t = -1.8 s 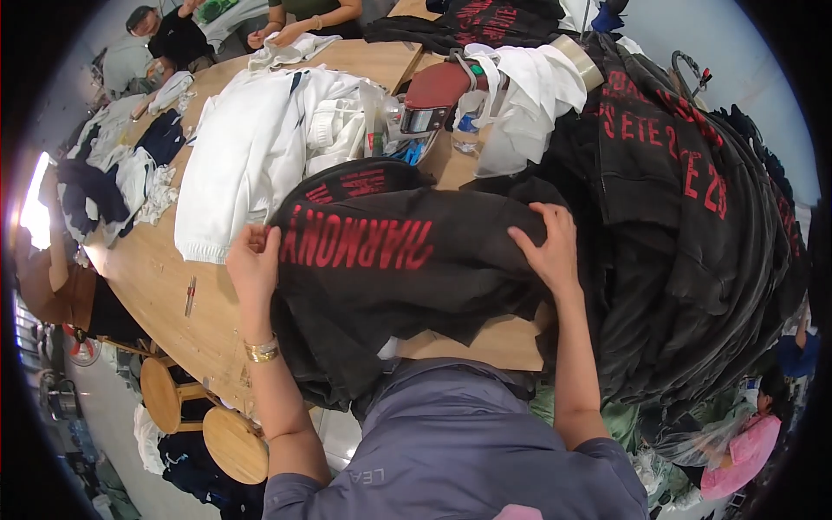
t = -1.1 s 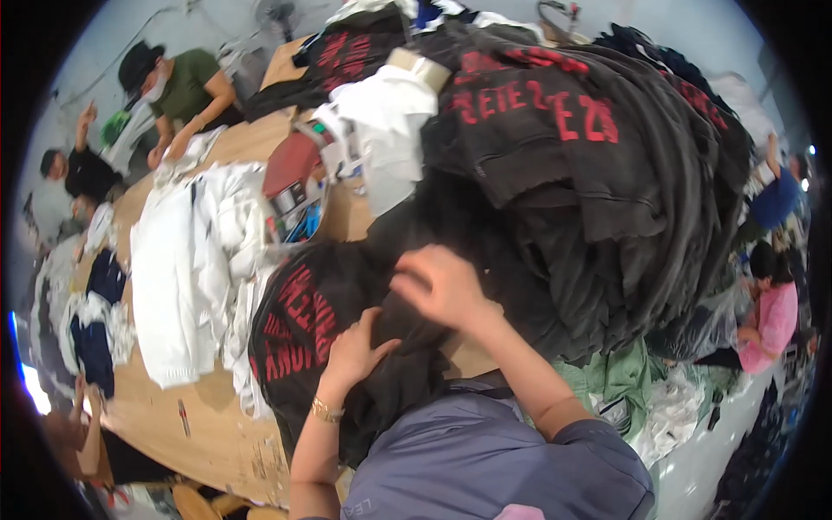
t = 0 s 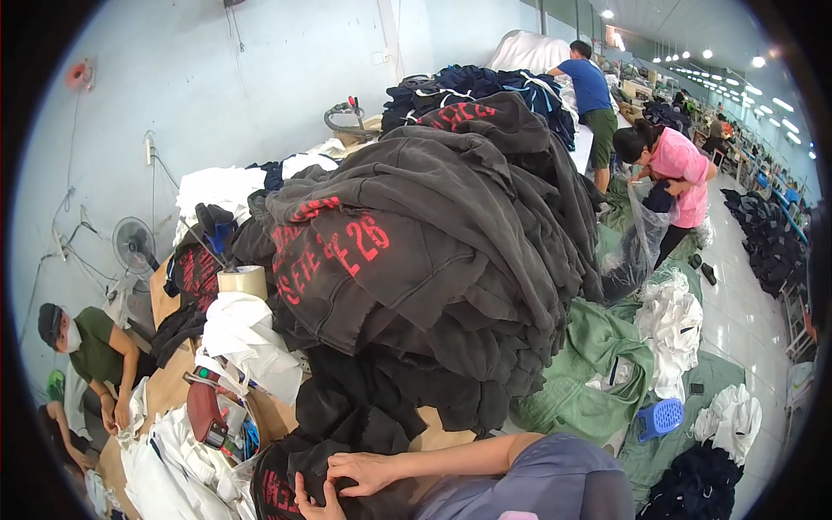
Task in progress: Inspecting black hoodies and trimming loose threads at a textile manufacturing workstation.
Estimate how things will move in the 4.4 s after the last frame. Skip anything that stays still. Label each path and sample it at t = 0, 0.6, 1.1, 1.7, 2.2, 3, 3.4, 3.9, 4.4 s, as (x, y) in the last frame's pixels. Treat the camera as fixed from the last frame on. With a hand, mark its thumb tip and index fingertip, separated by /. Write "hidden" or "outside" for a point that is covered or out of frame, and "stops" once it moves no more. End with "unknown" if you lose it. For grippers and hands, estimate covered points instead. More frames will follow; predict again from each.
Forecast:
black hoodie with red lettering: (325, 461) (347, 476) (327, 477) (331, 458) (343, 449) (351, 441) stops
left hand: (328, 481)/(300, 474) (335, 480)/(317, 463) (342, 473)/(321, 459) (338, 477)/(318, 463) stops
right hand: (345, 493)/(333, 481) (305, 423)/(303, 415) (237, 382)/(209, 370) (401, 423)/(386, 403) (441, 447)/(424, 434) stops

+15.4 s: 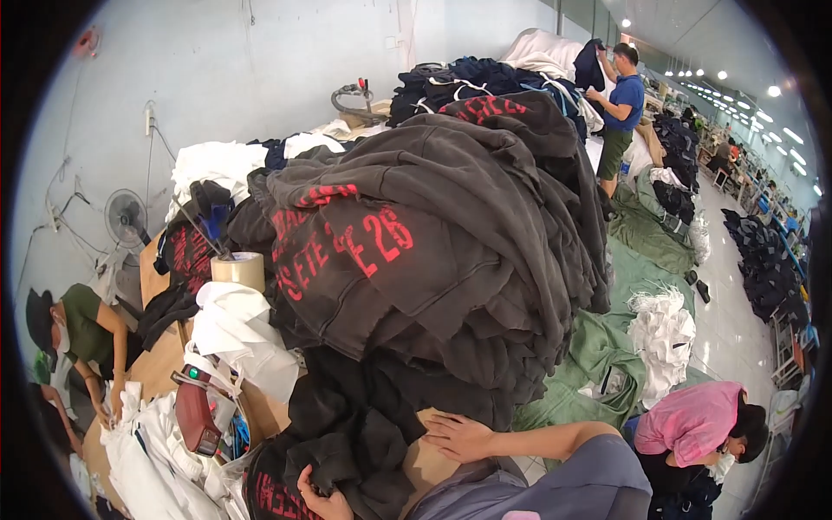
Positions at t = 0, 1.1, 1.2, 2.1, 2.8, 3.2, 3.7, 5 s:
black hoodie with red lettering: (338, 448) (319, 491) (317, 492) (316, 494) (315, 492) (314, 494) (315, 493) (341, 453)
left hand: (327, 485)/(309, 468) (342, 477)/(319, 460) (342, 478)/(318, 463) (346, 475)/(320, 460) (344, 475)/(318, 461) (343, 476)/(318, 462) (345, 476)/(320, 461) (325, 486)/(308, 469)
right hand: (441, 451)/(424, 436) (454, 445)/(438, 431) (452, 444)/(436, 429) (455, 441)/(439, 426) (453, 440)/(437, 426) (454, 441)/(437, 427) (455, 440)/(439, 427) (441, 454)/(424, 439)

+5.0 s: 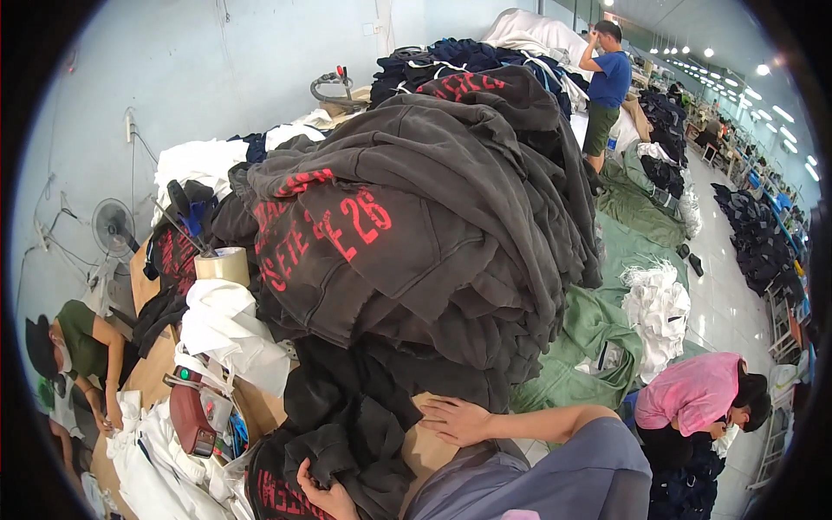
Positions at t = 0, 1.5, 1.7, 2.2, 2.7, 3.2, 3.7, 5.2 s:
black hoodie with red lettering: (338, 442) (335, 442) (335, 441) (335, 443) (336, 443) (334, 444) (335, 446) (345, 486)

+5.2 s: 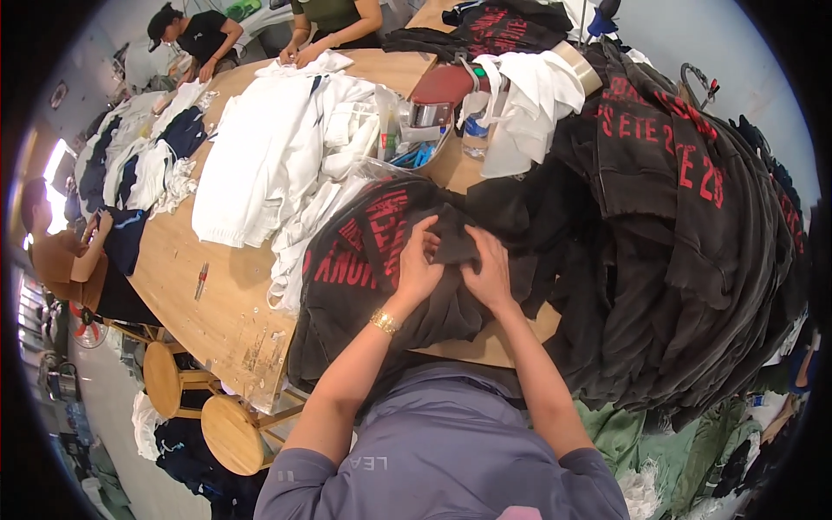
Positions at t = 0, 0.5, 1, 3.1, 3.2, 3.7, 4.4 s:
black hoodie with red lettering: (422, 279) (418, 273) (426, 263) (424, 271) (427, 269) (427, 266) (420, 262)
left hand: (440, 258)/(437, 220) (435, 265)/(441, 231) (425, 260)/(430, 232) (416, 212)/(437, 196) (412, 198)/(434, 183) (402, 189)/(424, 171) (393, 189)/(407, 179)
right hand: (467, 263)/(472, 229) (473, 277)/(478, 240) (457, 273)/(465, 239) (481, 185)/(460, 191) (478, 180)/(459, 183) (469, 186)/(469, 174) (470, 153)/(471, 119)

